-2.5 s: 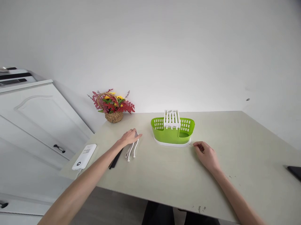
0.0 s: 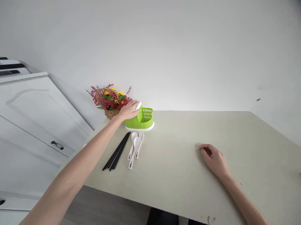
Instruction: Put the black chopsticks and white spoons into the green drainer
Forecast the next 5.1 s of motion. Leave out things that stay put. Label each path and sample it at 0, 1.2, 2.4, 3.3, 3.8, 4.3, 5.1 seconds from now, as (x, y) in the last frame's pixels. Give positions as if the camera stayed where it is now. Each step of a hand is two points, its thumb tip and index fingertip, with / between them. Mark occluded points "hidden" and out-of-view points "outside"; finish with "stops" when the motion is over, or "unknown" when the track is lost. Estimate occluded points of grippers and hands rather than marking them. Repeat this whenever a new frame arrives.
left hand: (139, 110)/(140, 101) (149, 175)/(150, 177) (149, 174)/(151, 177) (150, 174)/(151, 177) (149, 173)/(151, 176) (119, 163)/(117, 160) (116, 161)/(112, 154)

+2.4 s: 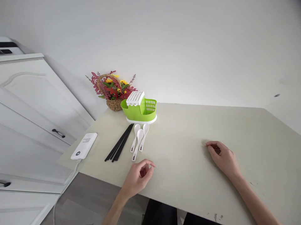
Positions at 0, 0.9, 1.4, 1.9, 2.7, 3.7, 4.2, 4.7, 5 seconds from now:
bunch of black chopsticks: (120, 143) (120, 143) (120, 143) (120, 143) (121, 143) (122, 142) (122, 141) (122, 139) (121, 137)
left hand: (154, 167)/(156, 171) (154, 167)/(155, 170) (154, 167)/(155, 170) (121, 155)/(119, 152) (118, 153)/(114, 145) (118, 152)/(115, 147) (118, 153)/(117, 148) (117, 150)/(117, 140) (115, 148)/(115, 145)

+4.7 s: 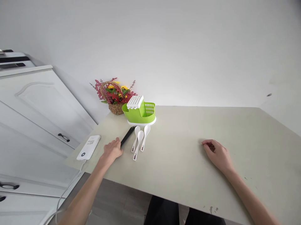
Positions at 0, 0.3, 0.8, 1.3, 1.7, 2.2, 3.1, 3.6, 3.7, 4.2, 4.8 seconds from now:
bunch of white spoons: (140, 141) (140, 141) (140, 141) (140, 141) (140, 141) (140, 141) (140, 136) (139, 136) (140, 136) (142, 136) (178, 140)
bunch of black chopsticks: (124, 140) (123, 138) (121, 139) (165, 148) (175, 146) (179, 147) (175, 155) stops
left hand: (120, 150)/(119, 141) (117, 149)/(117, 146) (116, 148)/(117, 148) (159, 154)/(157, 157) (171, 155)/(169, 156) (169, 166)/(173, 152) (143, 142)/(136, 134) (140, 141)/(135, 141) (140, 141)/(135, 141) (139, 142)/(138, 141) (173, 147)/(174, 147)
right hand: (205, 146)/(203, 145) (205, 146)/(203, 145) (206, 146)/(203, 145) (206, 146)/(203, 145) (206, 145)/(202, 144) (205, 145)/(202, 145) (205, 146)/(202, 145) (205, 146)/(202, 145) (205, 146)/(202, 145) (205, 146)/(202, 145) (224, 162)/(219, 160)

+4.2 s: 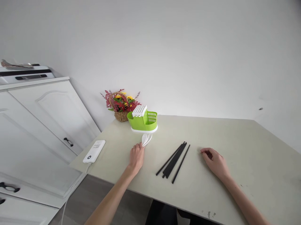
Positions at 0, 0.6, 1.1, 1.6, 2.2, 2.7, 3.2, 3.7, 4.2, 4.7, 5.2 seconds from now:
green drainer with white rack: (142, 121) (142, 121) (142, 121) (142, 121) (142, 121) (142, 121) (142, 121) (142, 121) (142, 121) (143, 119) (161, 121)
bunch of white spoons: (145, 141) (179, 146) (207, 157) (205, 157) (208, 160) (210, 164) (210, 165) (206, 164) (203, 166) stops
left hand: (142, 147)/(142, 147) (174, 153)/(175, 153) (201, 164)/(202, 166) (193, 173)/(200, 165) (195, 176)/(202, 165) (201, 173)/(202, 167) (204, 175)/(202, 169) (204, 176)/(200, 167) (195, 157)/(187, 144) (145, 112)/(141, 108) (173, 117)/(166, 109)
right hand: (204, 153)/(202, 153) (222, 169)/(218, 168) (223, 167)/(219, 166) (224, 166)/(219, 166) (224, 167)/(219, 167) (225, 168)/(221, 167) (229, 167)/(224, 166) (229, 168)/(225, 167) (229, 169)/(225, 167) stops

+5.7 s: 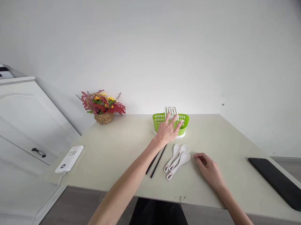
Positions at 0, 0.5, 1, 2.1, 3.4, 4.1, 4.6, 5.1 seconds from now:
pair of black chopsticks: hidden hidden hidden (148, 157) (152, 149) (149, 147) (151, 146) (145, 136)
left hand: (182, 123)/(179, 115) (140, 153)/(139, 155) (142, 168)/(139, 168) (140, 167)/(139, 166) (149, 156)/(150, 151) (141, 152)/(142, 155) (143, 153)/(142, 156) (144, 146)/(146, 146)

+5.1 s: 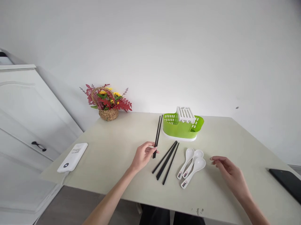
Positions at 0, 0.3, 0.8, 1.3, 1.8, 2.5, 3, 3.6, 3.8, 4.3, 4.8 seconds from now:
pair of black chopsticks: (158, 137) (156, 139) (157, 142) (158, 143) (159, 143) (158, 143) (166, 129) (175, 108) (173, 110) stops
left hand: (156, 148)/(158, 148) (156, 149)/(156, 150) (156, 151)/(157, 152) (157, 153)/(160, 152) (158, 154)/(160, 153) (158, 155)/(160, 154) (158, 153)/(160, 154) (153, 137)/(155, 140) (154, 137)/(156, 142) stops
right hand: (215, 160)/(212, 159) (182, 144)/(179, 144) (155, 131)/(162, 138) (158, 134)/(165, 141) (158, 134)/(164, 142) (160, 131)/(164, 136) (174, 113)/(179, 119) (182, 93)/(185, 98) (177, 98)/(179, 101) (174, 99)/(176, 102) (173, 110)/(179, 108)

